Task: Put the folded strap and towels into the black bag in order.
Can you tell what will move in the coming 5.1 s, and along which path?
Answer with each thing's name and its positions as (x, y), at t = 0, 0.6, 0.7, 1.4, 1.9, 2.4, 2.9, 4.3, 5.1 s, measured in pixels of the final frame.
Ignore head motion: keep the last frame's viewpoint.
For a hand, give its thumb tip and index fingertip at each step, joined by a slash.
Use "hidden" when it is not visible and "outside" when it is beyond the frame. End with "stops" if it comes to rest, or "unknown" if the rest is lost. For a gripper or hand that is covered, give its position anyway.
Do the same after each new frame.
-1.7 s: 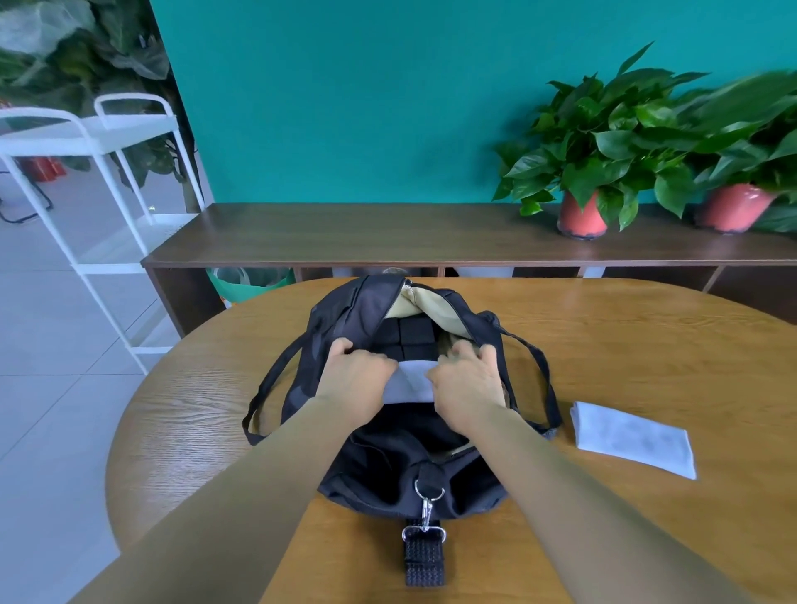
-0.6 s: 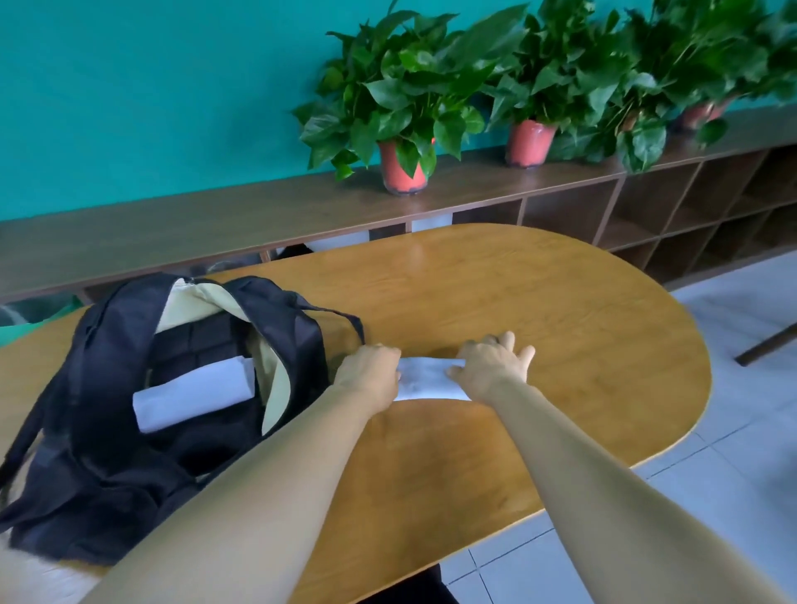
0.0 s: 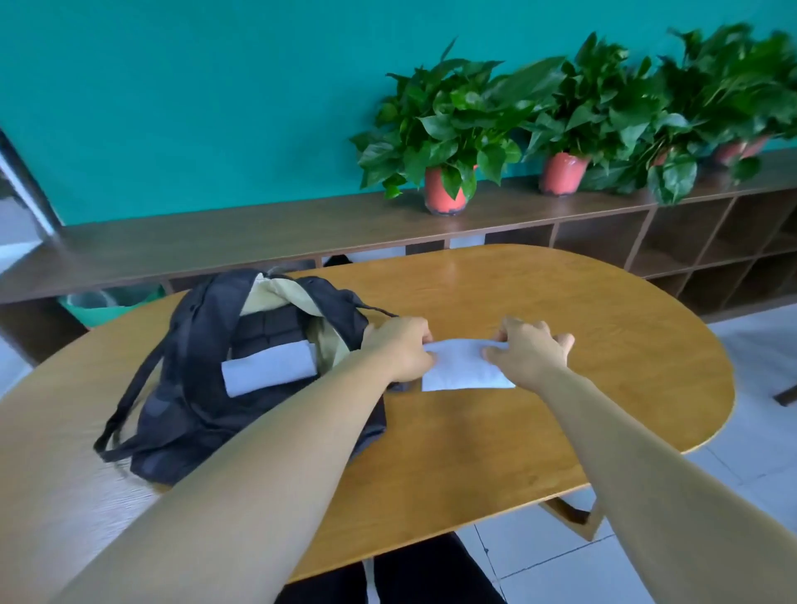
folded light blue towel: (466, 365) (267, 368) (271, 376) (263, 401) (267, 404) (255, 410) (255, 403) stops
left hand: (429, 347)/(430, 348) (222, 361)/(227, 363) (228, 366)/(234, 362) (225, 392)/(226, 378) (227, 389)/(239, 404) (217, 391)/(220, 411) (231, 396)/(247, 364) (208, 356)/(231, 341) (194, 344)/(195, 304)
right hand: (490, 339)/(498, 343) (314, 334)/(312, 322) (314, 343)/(312, 334) (301, 375)/(302, 367) (283, 379)/(293, 370) (280, 385)/(287, 395) (260, 398)/(274, 361) (253, 383)/(269, 345) (217, 355)/(231, 323)

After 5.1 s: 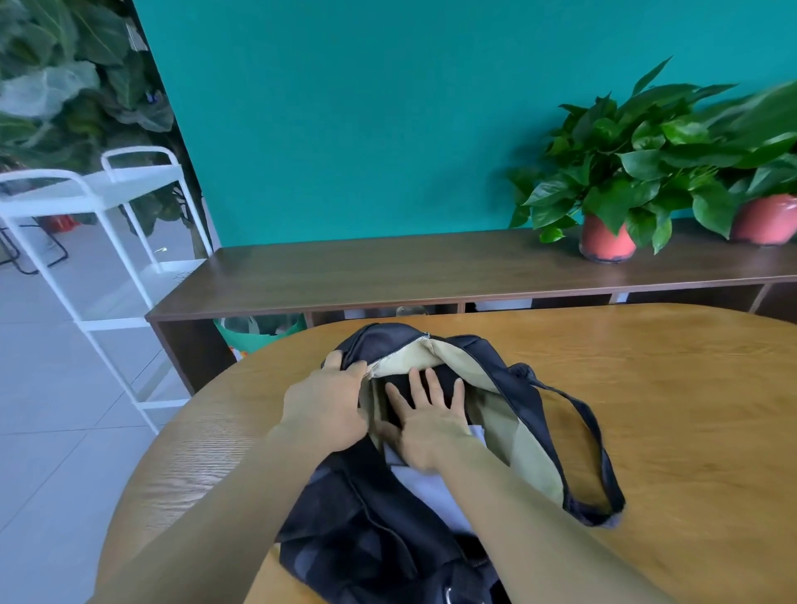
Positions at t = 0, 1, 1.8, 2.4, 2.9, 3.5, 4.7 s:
black duffel bag: (417, 467) (431, 479) (425, 475) (478, 492) (492, 484) (472, 471) (464, 479)
left hand: (363, 407)/(363, 357) (358, 505)/(371, 393) (361, 471)/(364, 399) (453, 486)/(415, 464) (441, 361)/(435, 324) (368, 382)/(370, 382) (369, 384)/(358, 382)
right hand: (379, 418)/(390, 379) (461, 464)/(487, 412) (392, 515)/(397, 455) (602, 509)/(579, 514) (620, 466)/(639, 443) (637, 401)/(633, 395) (593, 419)/(569, 371)

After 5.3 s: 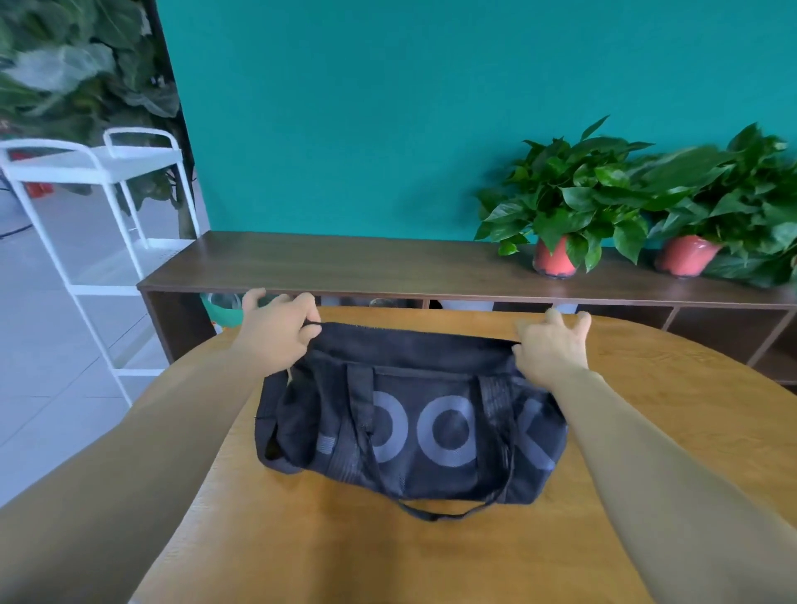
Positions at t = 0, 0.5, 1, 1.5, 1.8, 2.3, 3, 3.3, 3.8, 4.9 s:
black duffel bag: (411, 417) (405, 423) (420, 418) (432, 420) (430, 417) (427, 416) (428, 416) (427, 416) (411, 425) (418, 422)
left hand: (313, 313)/(313, 320) (306, 336)/(314, 342) (313, 332)/(318, 319) (312, 345)/(309, 352) (306, 349)/(297, 331) (305, 358)/(301, 332) (282, 325)/(289, 340) (270, 324)/(275, 335) (336, 340)/(331, 308) (381, 350)/(384, 363)
right hand: (523, 342)/(521, 335) (509, 358)/(511, 329) (377, 358)/(370, 353) (379, 356)/(372, 356) (382, 356)/(373, 358) (305, 330)/(299, 338) (318, 318)/(308, 305) (352, 331)/(341, 323) (413, 332)/(403, 330) (554, 349)/(544, 345)

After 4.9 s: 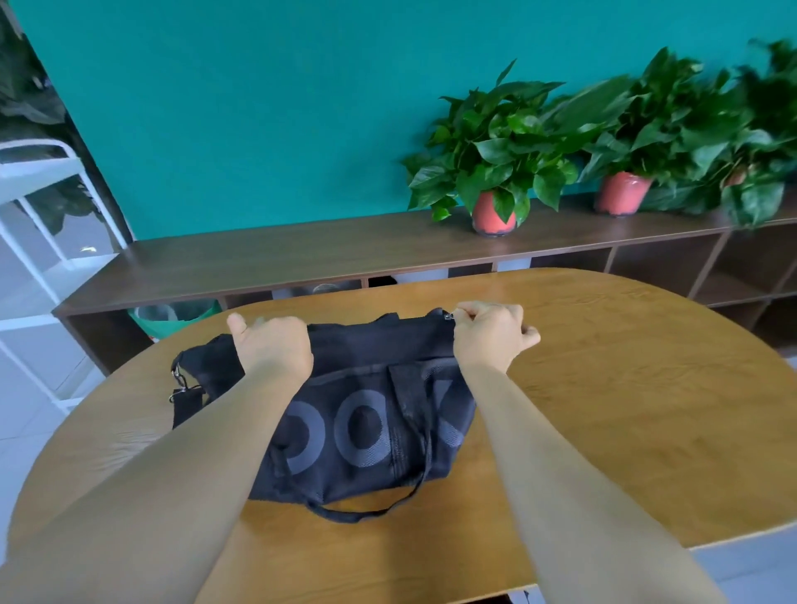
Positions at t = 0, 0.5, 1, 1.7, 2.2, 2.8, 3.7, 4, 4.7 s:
black duffel bag: (336, 408) (343, 412) (336, 412) (337, 410) (333, 411) (342, 364) (313, 179) (280, 95) (292, 159)
left hand: (291, 342)/(293, 355) (290, 340)/(297, 352) (292, 366)/(273, 353) (277, 376)/(264, 353) (259, 358)/(244, 356) (263, 302)/(250, 300) (234, 139)/(215, 141) (202, 52)/(178, 49) (236, 127)/(225, 132)
right hand: (468, 311)/(458, 309) (483, 322)/(476, 318) (448, 353)/(445, 324) (442, 345)/(439, 318) (451, 332)/(444, 338) (465, 275)/(460, 279) (413, 111)/(408, 116) (385, 32)/(380, 32) (364, 113)/(361, 116)

